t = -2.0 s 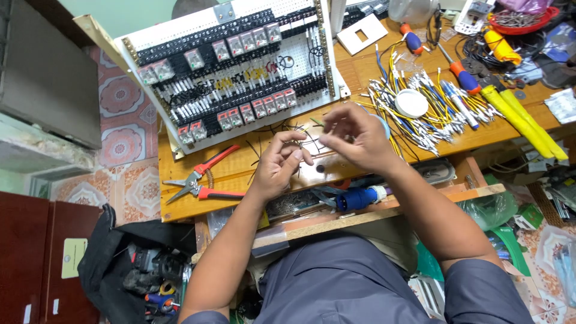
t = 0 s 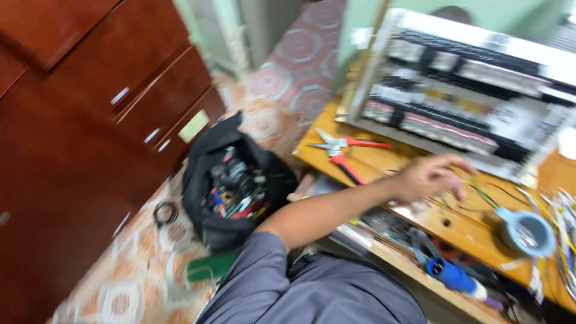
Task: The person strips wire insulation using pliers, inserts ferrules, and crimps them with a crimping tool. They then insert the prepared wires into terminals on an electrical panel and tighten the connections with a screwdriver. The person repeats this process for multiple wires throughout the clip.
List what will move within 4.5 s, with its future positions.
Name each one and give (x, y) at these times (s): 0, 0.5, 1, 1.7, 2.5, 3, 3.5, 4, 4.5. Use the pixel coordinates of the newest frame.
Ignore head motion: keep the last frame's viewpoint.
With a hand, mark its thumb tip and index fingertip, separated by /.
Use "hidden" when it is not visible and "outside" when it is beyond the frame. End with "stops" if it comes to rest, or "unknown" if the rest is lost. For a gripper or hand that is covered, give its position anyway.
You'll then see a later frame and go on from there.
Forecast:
yellow-handled crimping tool: hidden (535, 198) (457, 202) (448, 207) (438, 209) (433, 213) (427, 202) (425, 211) (446, 245)
short black wire with white sleeves: hidden (377, 155) (382, 186) (378, 194) (371, 200) (368, 201) (356, 196) (363, 203) (385, 215)
left hand: (459, 182)/(476, 173) (375, 159)/(382, 145) (376, 195)/(385, 184) (371, 199)/(380, 190) (364, 205)/(371, 196) (365, 211)/(372, 199) (356, 206)/(360, 192) (367, 211)/(370, 194) (381, 220)/(390, 210)

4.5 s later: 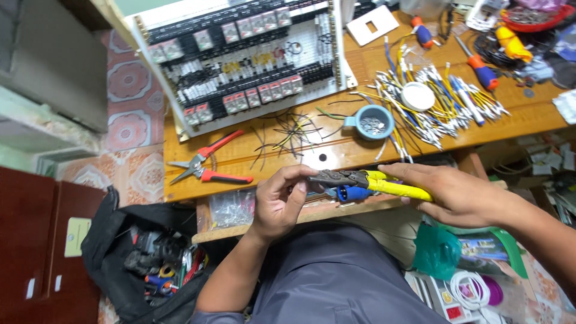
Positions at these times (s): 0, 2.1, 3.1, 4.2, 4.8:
yellow-handled crimping tool: (376, 182) (486, 93) stops
orange and blue long screwdriver: (480, 67) (480, 67) (513, 47) (345, 166) (345, 178)
short black wire with white sleeves: (308, 178) (256, 149) (255, 152) (320, 179) (194, 66)
left hand: (305, 184)/(311, 171) (255, 152)/(247, 142) (256, 155)/(256, 149) (317, 175)/(315, 171) (196, 71)/(198, 75)
right hand: (423, 202)/(381, 167) (495, 92)/(506, 76) (514, 61)/(518, 57) (335, 171)/(337, 173) (340, 179)/(340, 180)

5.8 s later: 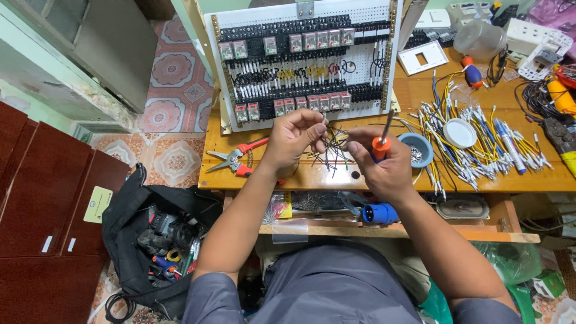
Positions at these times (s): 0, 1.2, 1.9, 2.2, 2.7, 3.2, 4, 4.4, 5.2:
orange and blue long screwdriver: (380, 148) (368, 125) (372, 122) (370, 122) (357, 128) (361, 129) (350, 138) (347, 139) (341, 141)
short black wire with white sleeves: (325, 122) (337, 129) (344, 130) (345, 132) (333, 123) (332, 126) (258, 68) stops
left hand: (324, 124)/(324, 119) (332, 128)/(335, 121) (338, 136)/(341, 125) (341, 136)/(343, 127) (328, 122)/(328, 119) (333, 128)/(332, 125) (258, 70)/(259, 77) (261, 73)/(266, 85) (255, 75)/(260, 86)
right hand: (350, 143)/(350, 130) (342, 124)/(341, 127) (352, 116)/(350, 131) (350, 116)/(350, 136) (333, 126)/(335, 126) (341, 126)/(340, 125) (333, 134)/(330, 137) (330, 136)/(330, 138) (325, 144)/(331, 132)

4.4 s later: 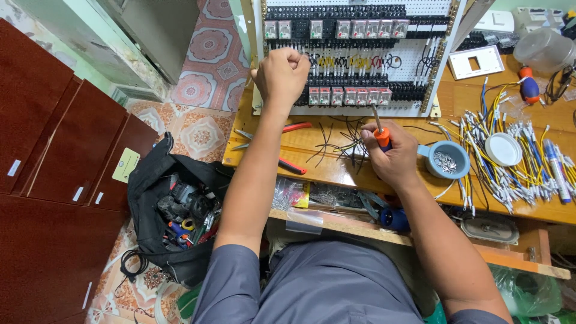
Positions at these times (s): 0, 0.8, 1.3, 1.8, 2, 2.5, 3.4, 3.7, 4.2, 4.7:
orange and blue long screwdriver: (383, 138) (375, 139) (341, 72) (299, 44) (295, 43) (287, 41) (296, 30) (297, 34) stops
left hand: (303, 57)/(306, 70) (297, 59)/(300, 70) (297, 59)/(300, 70) (295, 61)/(295, 77) (295, 61)/(296, 76) (293, 64)/(289, 78) (292, 65)/(293, 75) (294, 65)/(292, 76) (294, 63)/(293, 75) (287, 68)/(292, 74)
right hand: (365, 132)/(364, 134) (358, 139)/(366, 128) (340, 75)/(349, 68) (304, 46)/(306, 49) (300, 51)/(297, 50) (280, 53)/(271, 45) (286, 50)/(293, 40) (289, 53)/(293, 42) (304, 59)/(296, 50) (298, 60)/(294, 50)

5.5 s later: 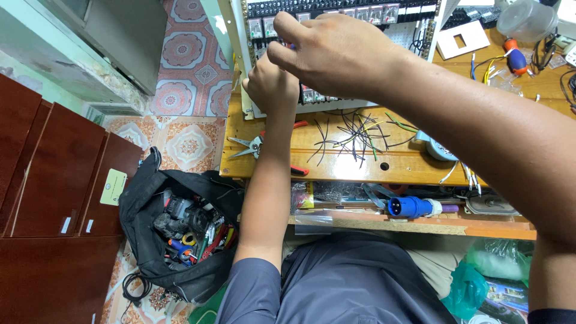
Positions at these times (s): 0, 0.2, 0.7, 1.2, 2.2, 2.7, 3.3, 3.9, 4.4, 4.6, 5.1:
orange and blue long screwdriver: (290, 45) (287, 40) hidden hidden (312, 75) (307, 70) (306, 69) (305, 69) (308, 67) stops
left hand: (286, 51)/(286, 69) (282, 58)/(283, 71) (279, 65)/(280, 77) (284, 69)/(294, 66) (298, 58)/(288, 54) (299, 58)/(287, 55) (301, 60)/(289, 54) stops
right hand: (296, 57)/(293, 52) (287, 47)/(285, 43) (282, 39)/(299, 39) (290, 44)/(310, 44) (300, 78)/(321, 76) (308, 75)/(319, 78) (302, 75)/(319, 76) (302, 74)/(315, 77) (300, 78)/(315, 75) (299, 76)/(314, 77) (312, 81)/(317, 70)

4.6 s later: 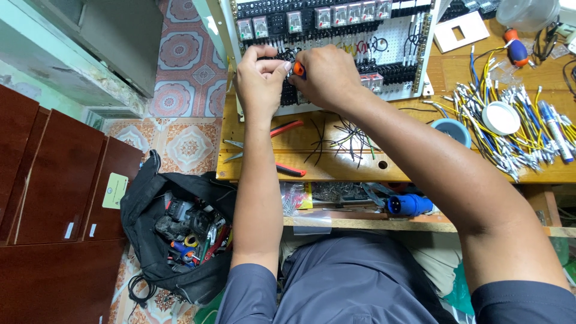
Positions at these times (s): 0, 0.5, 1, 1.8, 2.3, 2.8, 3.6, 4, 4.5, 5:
orange and blue long screwdriver: (298, 68) (299, 67) (319, 78) (303, 106) (290, 92) hidden hidden hidden hidden hidden
right hand: (291, 77)/(306, 76) (303, 81)/(307, 70) (308, 87)/(310, 67) (297, 111)/(293, 98) (284, 112)/(278, 109) (286, 108)/(283, 101) (280, 108)/(269, 96) (276, 111)/(268, 104) stops

